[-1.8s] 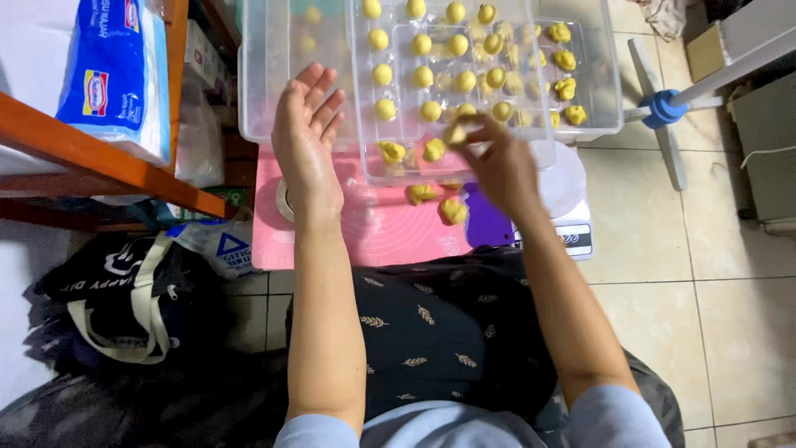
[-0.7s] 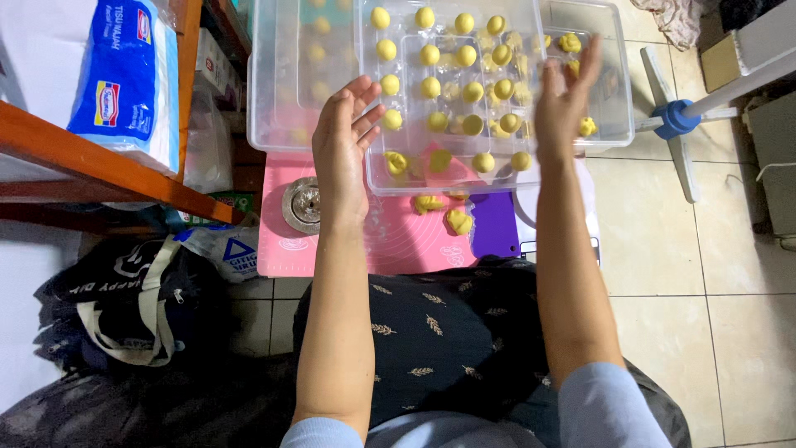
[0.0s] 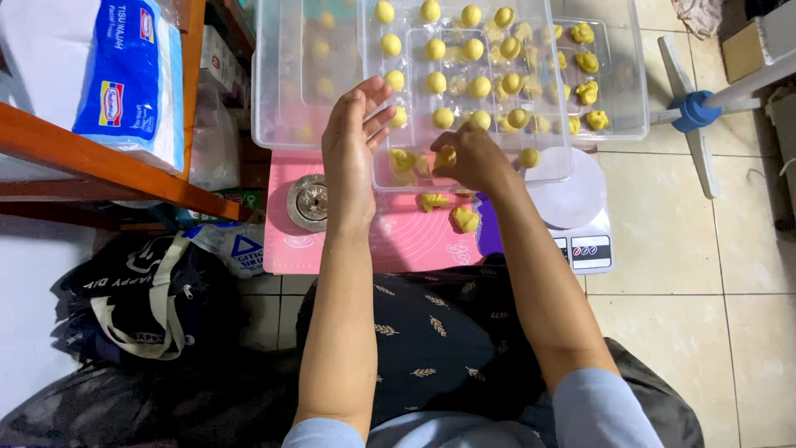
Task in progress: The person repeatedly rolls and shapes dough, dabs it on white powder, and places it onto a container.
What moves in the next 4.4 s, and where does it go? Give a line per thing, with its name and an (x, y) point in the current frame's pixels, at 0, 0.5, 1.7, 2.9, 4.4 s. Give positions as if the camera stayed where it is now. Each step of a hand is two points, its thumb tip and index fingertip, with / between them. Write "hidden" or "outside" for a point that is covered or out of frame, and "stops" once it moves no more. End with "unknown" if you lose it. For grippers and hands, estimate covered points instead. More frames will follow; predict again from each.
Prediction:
yellow dough piece: (445, 157) (458, 114) hidden hidden hidden
left hand: (358, 98)/(379, 82) (388, 89)/(420, 81) (358, 135)/(422, 111) (343, 137)/(419, 110) (359, 138)/(426, 109)
right hand: (436, 175)/(434, 151) (474, 116)/(467, 83) (377, 201)/(380, 184) (377, 204)/(374, 189) (377, 217)/(371, 197)

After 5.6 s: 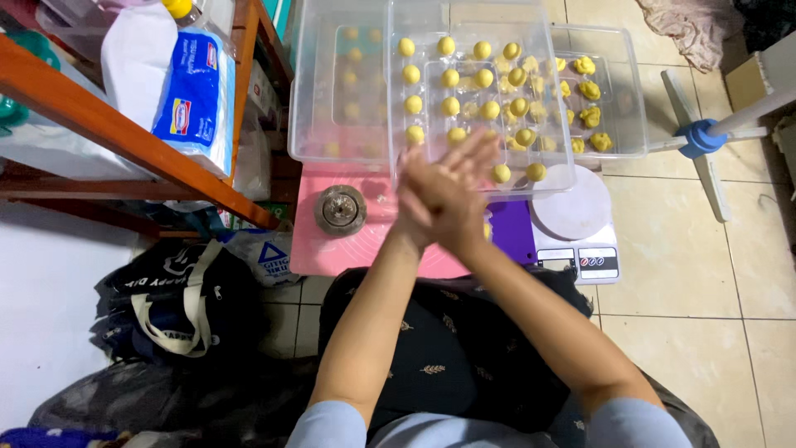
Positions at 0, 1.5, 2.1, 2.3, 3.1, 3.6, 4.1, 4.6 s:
yellow dough piece: hidden (448, 179) (446, 181) (429, 204) (449, 182) (437, 195) (436, 204) (452, 180)
left hand: (406, 145)/(474, 127) (387, 148)/(443, 122) (388, 148)/(447, 120) (366, 158)/(426, 127) (390, 147)/(454, 122) (387, 148)/(442, 123) (391, 150)/(443, 121) (383, 151)/(442, 121)
right hand: (401, 193)/(408, 184) (422, 171)/(432, 138) (424, 173)/(428, 144) (405, 214)/(408, 186) (420, 170)/(425, 139) (421, 201)/(428, 175) (401, 206)/(409, 175) (427, 176)/(432, 146)

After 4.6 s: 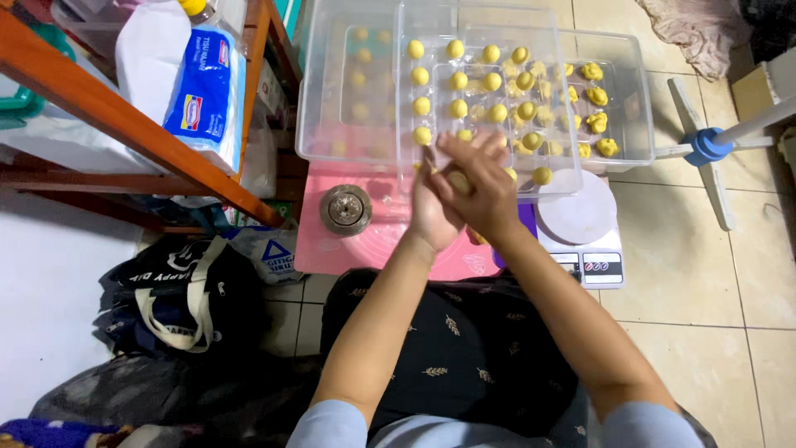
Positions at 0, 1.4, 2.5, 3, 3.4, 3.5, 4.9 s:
yellow dough piece: (459, 182) (436, 200) (425, 184) (441, 186) (482, 161) (484, 159) (475, 161)
left hand: (391, 151)/(450, 123) (384, 142)/(440, 116) (395, 130)/(455, 109) (401, 127)/(463, 104) (467, 146)/(486, 155) (479, 142)/(494, 149) (471, 148)/(480, 137)
right hand: (434, 177)/(440, 147) (403, 204)/(415, 174) (489, 138)/(505, 97) (432, 205)/(437, 167) (473, 173)/(490, 141) (473, 175)/(491, 135) (483, 165)/(490, 158)

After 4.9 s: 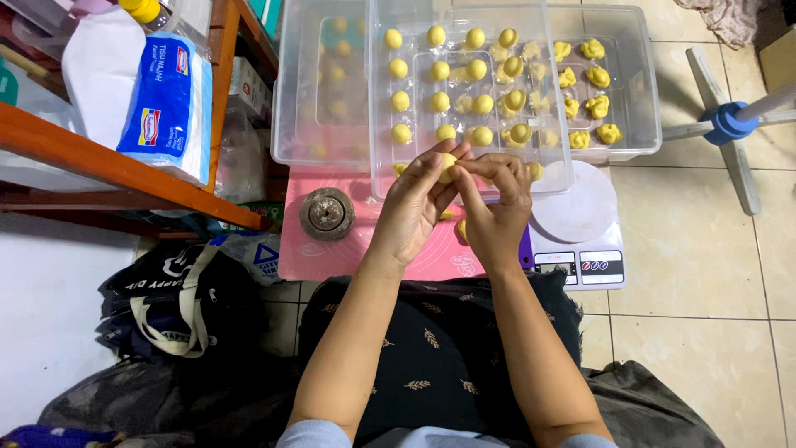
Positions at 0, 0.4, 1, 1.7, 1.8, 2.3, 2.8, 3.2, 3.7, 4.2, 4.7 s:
yellow dough piece: (445, 168) (459, 154) (433, 158) hidden hidden hidden (460, 162) (457, 172) (457, 178) hidden hidden
yellow dough piece: (399, 168) (399, 168) (399, 168) (399, 168) (399, 168) (399, 168) (399, 168) (399, 168) (399, 168) (405, 174) (362, 165)
left hand: (438, 155)/(452, 139) (407, 146)/(448, 131) (378, 164)/(409, 134) (268, 143)/(329, 118) (273, 146)/(334, 121) (294, 143)/(352, 123) (278, 145)/(327, 118) (298, 137)/(349, 118) (307, 134)/(358, 119) (321, 134)/(366, 124) (351, 124)/(386, 106)
right hand: (453, 171)/(460, 164) (453, 167)/(468, 139) (431, 173)/(445, 148) (385, 229)/(383, 232) (392, 229)/(383, 227) (390, 236)/(386, 238) (453, 158)/(457, 130) (455, 166)/(455, 167) (454, 164)/(457, 161) (411, 181)/(411, 170) (382, 207)/(374, 174)

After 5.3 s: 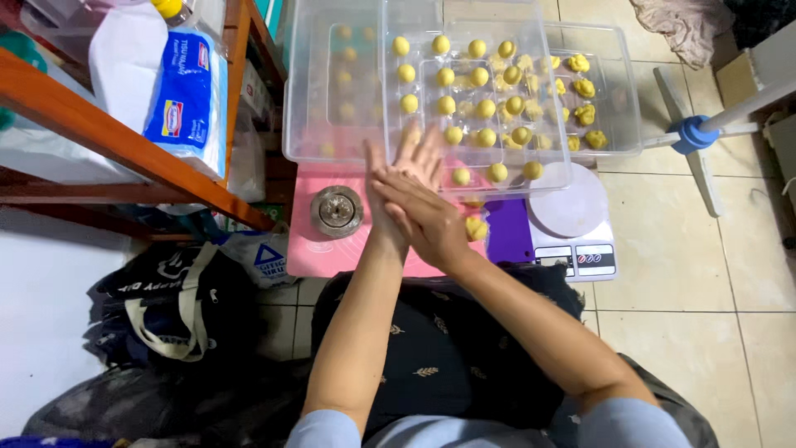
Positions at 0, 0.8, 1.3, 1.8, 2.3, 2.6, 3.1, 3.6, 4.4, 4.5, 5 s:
left hand: (370, 142)/(409, 116) (402, 140)/(445, 137) (377, 144)/(440, 126) (393, 143)/(465, 131) (418, 145)/(472, 133) (417, 145)/(448, 130) (383, 148)/(446, 120) (422, 144)/(481, 136) (382, 145)/(440, 121) (415, 131)/(460, 125) (389, 141)/(455, 119)
right hand: (382, 207)/(372, 186) (392, 186)/(385, 166) (382, 212)/(380, 197) (392, 207)/(397, 199) (421, 185)/(424, 172) (423, 164)/(421, 149) (403, 213)/(399, 196) (411, 201)/(417, 177) (411, 212)/(417, 192) (420, 177)/(424, 151) (392, 215)/(391, 193)

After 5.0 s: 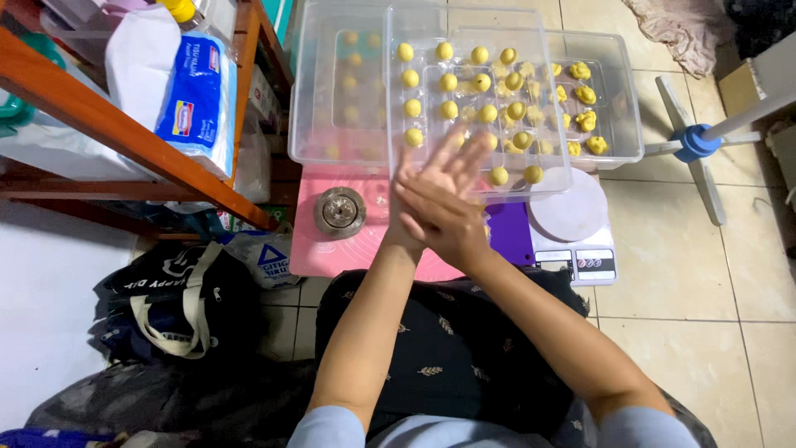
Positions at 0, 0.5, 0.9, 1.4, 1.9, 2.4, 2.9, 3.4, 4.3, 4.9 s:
yellow dough piece: hidden hidden hidden hidden hidden (403, 179) (422, 182) (474, 155) (463, 167) (460, 164)
left hand: (395, 144)/(460, 123) (425, 144)/(470, 125) (436, 152)/(499, 146) (390, 147)/(448, 127) (398, 145)/(463, 125) (368, 145)/(403, 114) (382, 131)/(434, 104) (431, 136)/(460, 134) (452, 145)/(471, 151) (451, 148)/(464, 144)
right hand: (397, 215)/(396, 194) (412, 202)/(421, 188) (414, 202)/(419, 180) (413, 201)/(418, 174) (389, 205)/(391, 188) (603, 60)/(647, 47) (416, 207)/(419, 159) (481, 162)/(477, 135) (468, 158)/(462, 153) (466, 158)/(459, 144)

